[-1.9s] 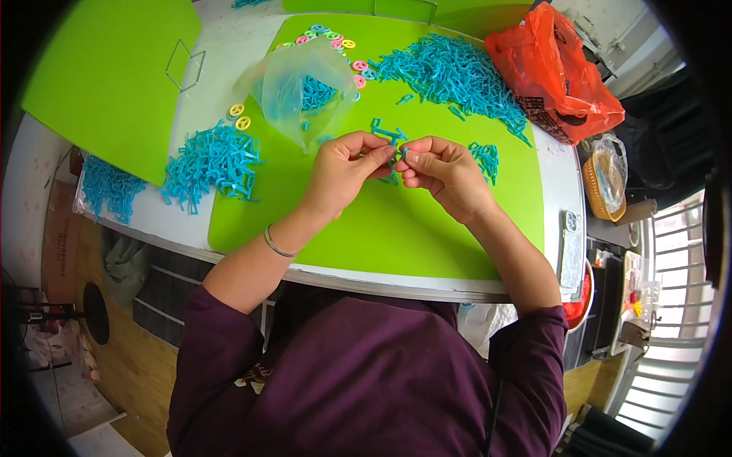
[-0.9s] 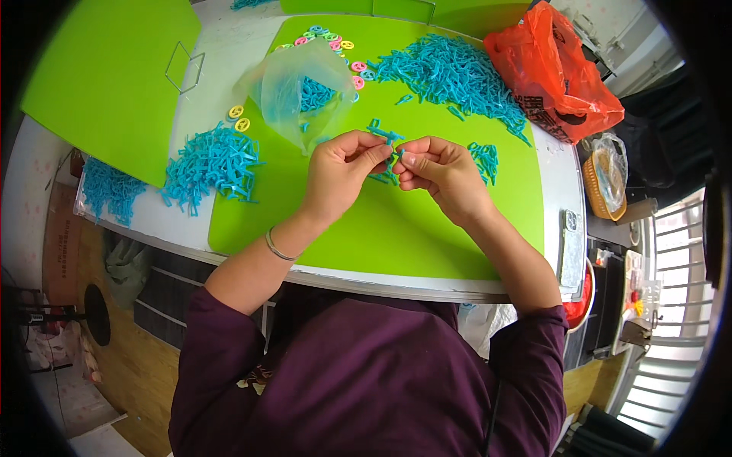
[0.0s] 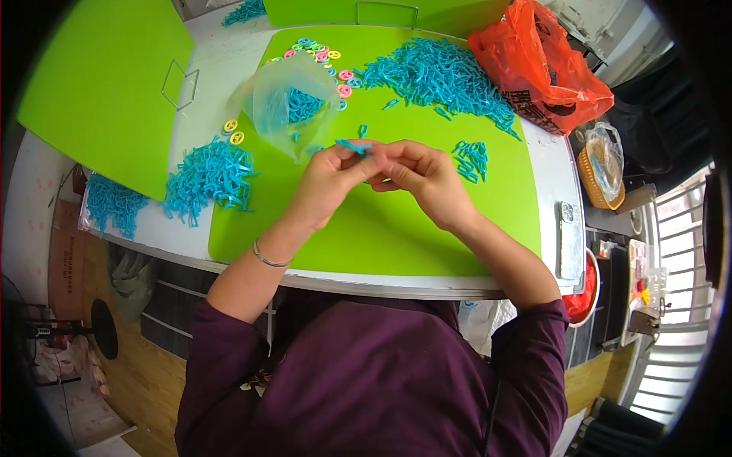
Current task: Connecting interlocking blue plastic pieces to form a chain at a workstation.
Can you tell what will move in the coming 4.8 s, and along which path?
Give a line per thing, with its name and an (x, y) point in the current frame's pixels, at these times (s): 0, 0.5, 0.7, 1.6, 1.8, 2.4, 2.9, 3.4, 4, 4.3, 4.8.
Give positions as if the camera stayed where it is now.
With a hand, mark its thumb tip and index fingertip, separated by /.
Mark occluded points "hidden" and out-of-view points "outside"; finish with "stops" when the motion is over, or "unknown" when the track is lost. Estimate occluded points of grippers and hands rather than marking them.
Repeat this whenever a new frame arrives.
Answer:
blue plastic linked assembly: (355, 149) (211, 161) (217, 163) hidden hidden hidden hidden hidden hidden hidden hidden
blue plastic link piece: hidden hidden hidden (389, 175) (379, 167) (378, 174) (383, 173) (383, 180) (318, 128) (330, 153) (378, 165)
small blue plastic pin: (363, 131) (363, 131) (363, 131) (363, 131) (363, 131) (392, 161) (391, 167) hidden hidden hidden hidden
left hand: (377, 158)/(383, 152) (234, 162)/(234, 150) (215, 173)/(214, 150) (386, 190)/(382, 180) (377, 181)/(384, 177) (374, 177)/(385, 164) (381, 185)/(393, 171) (388, 199)/(394, 194) (323, 130)/(328, 126) (350, 149)/(357, 146) (363, 168)/(369, 160)
right hand: (389, 159)/(378, 152) (442, 96)/(448, 91) (442, 105)/(449, 104) (415, 175)/(411, 164) (385, 134)/(376, 123) (412, 172)/(409, 159) (411, 180)/(404, 170) (406, 188)/(398, 173) (394, 172)/(399, 164) (389, 184)/(394, 178) (398, 148)/(390, 148)

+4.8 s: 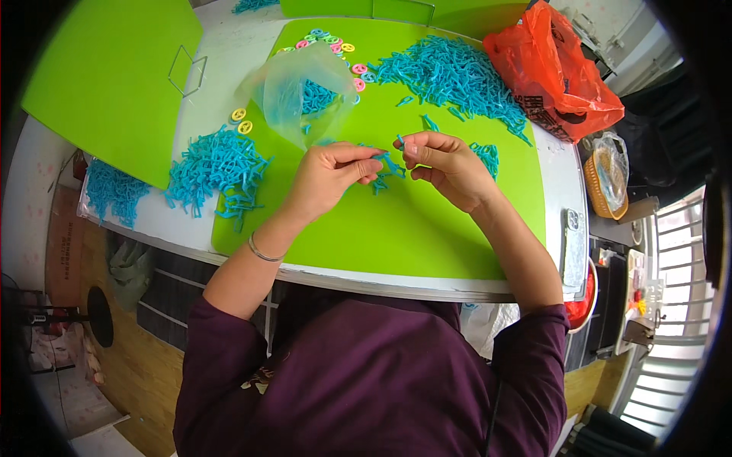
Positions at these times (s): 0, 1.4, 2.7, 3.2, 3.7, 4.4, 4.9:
blue plastic link piece: (390, 162) (395, 175) (394, 185) (394, 189) (394, 165) (346, 130) (368, 142)
left hand: (375, 165)/(381, 157) (380, 172)/(383, 171) (386, 183)/(380, 185) (385, 187)/(379, 190) (387, 169)/(385, 171) (338, 126)/(349, 128) (356, 145)/(367, 142)
right hand: (412, 147)/(403, 146) (407, 158)/(401, 156) (401, 162)/(396, 164) (394, 171)/(397, 174) (401, 142)/(396, 150) (384, 186)/(375, 171) (393, 175)/(391, 168)

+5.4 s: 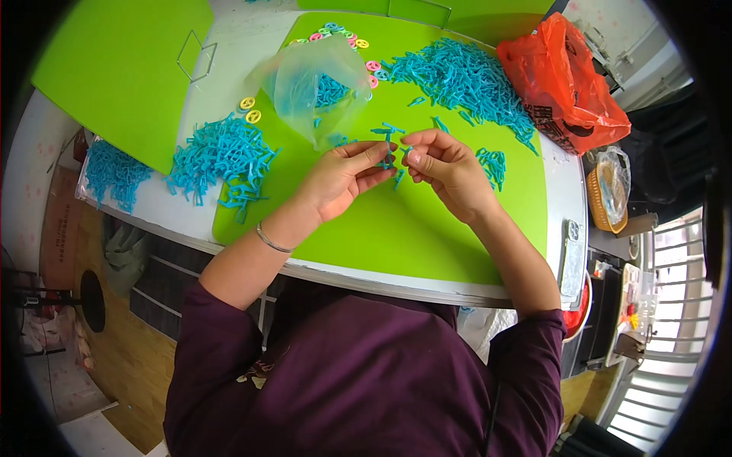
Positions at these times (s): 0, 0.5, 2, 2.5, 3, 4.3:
blue plastic link piece: (440, 125) (440, 125) (420, 130) (384, 134) (402, 169) (350, 141)
small blue plastic pin: (416, 102) (416, 102) (416, 102) (416, 102) (426, 150) hidden
left hand: (378, 147)/(389, 146) (378, 147)/(390, 148) (261, 128)/(261, 98) (383, 133)/(395, 134) (394, 162)/(410, 155) (374, 143)/(372, 131)
right hand: (414, 151)/(404, 143) (410, 154)/(402, 154) (428, 142)/(426, 135) (425, 108)/(420, 97) (438, 159)/(439, 149) (400, 184)/(406, 172)

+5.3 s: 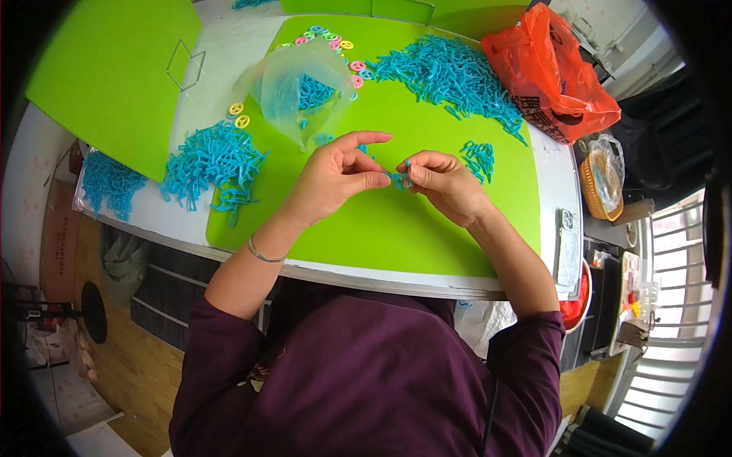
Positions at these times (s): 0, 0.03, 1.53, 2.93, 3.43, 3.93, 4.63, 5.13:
blue plastic link piece: (398, 179) (398, 179) (325, 113) (375, 137) (381, 156) (382, 150) (368, 154) (372, 150)
left hand: (385, 179)/(387, 141) (386, 178)/(387, 141) (318, 112)/(331, 113) (368, 153)/(379, 145) (374, 163)/(376, 155) (379, 165)/(377, 153) (387, 177)/(390, 154) (389, 172)/(394, 143)
right hand: (413, 170)/(406, 168) (413, 169)/(406, 167) (372, 143)/(372, 137) (403, 156)/(394, 152) (397, 164)/(391, 162) (395, 164)/(389, 163) (390, 172)/(382, 168) (394, 173)/(391, 157)

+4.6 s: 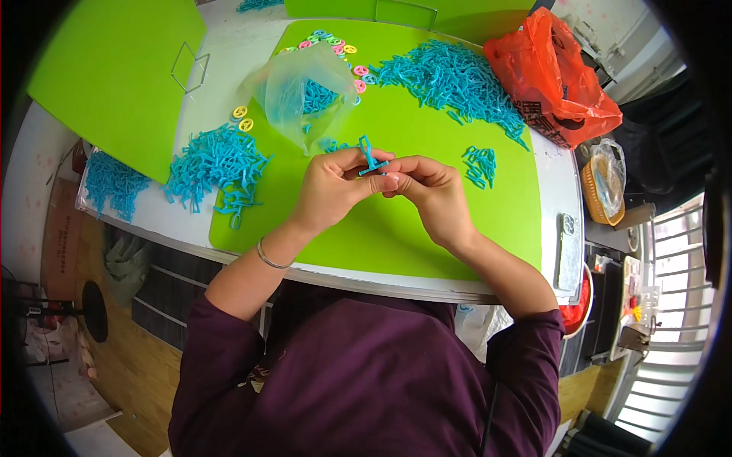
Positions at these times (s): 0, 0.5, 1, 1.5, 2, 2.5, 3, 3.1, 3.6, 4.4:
blue plastic link piece: (369, 159) (373, 155) (382, 163) (383, 157) (384, 158) (224, 156) hidden hidden hidden hidden
left hand: (389, 182)/(391, 159) (390, 176)/(395, 148) (369, 151)/(378, 128) (373, 154)/(375, 143) (379, 159)/(381, 154) (243, 148)/(238, 141) (247, 156)/(231, 126) (265, 152)/(249, 121) (387, 171)/(385, 144) (390, 172)/(387, 152)
right hand: (392, 176)/(384, 172) (395, 178)/(392, 162) (395, 177)/(395, 139) (391, 177)/(394, 151) (395, 177)/(396, 155) (447, 124)/(449, 121) (474, 135)/(471, 127) (484, 127)/(481, 120) (459, 139)/(461, 134) (452, 141)/(451, 133)

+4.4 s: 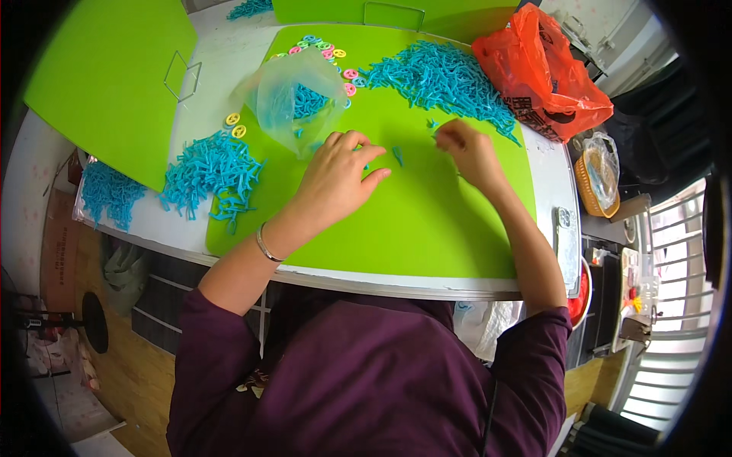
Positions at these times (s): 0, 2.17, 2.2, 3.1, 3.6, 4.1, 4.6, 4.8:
blue plastic link piece: hidden (390, 172) (390, 173) (386, 158) (376, 164) (377, 158) (389, 192) (400, 193)
small blue plastic clip: hidden (413, 170) (413, 170) (413, 169) (413, 169) (422, 156) (424, 166) (417, 171)
left hand: (383, 173)/(379, 154) (383, 164)/(397, 156) (383, 164)/(397, 157) (378, 156)/(390, 156) (368, 149)/(377, 147) (388, 177)/(388, 163) (387, 179)/(388, 168) (387, 182)/(389, 173)
right hand: (443, 140)/(442, 132) (420, 161)/(421, 153) (420, 161)/(420, 153) (409, 171)/(402, 158) (421, 173)/(417, 160) (424, 164)/(417, 158) (425, 168)/(417, 161) (421, 173)/(413, 168)

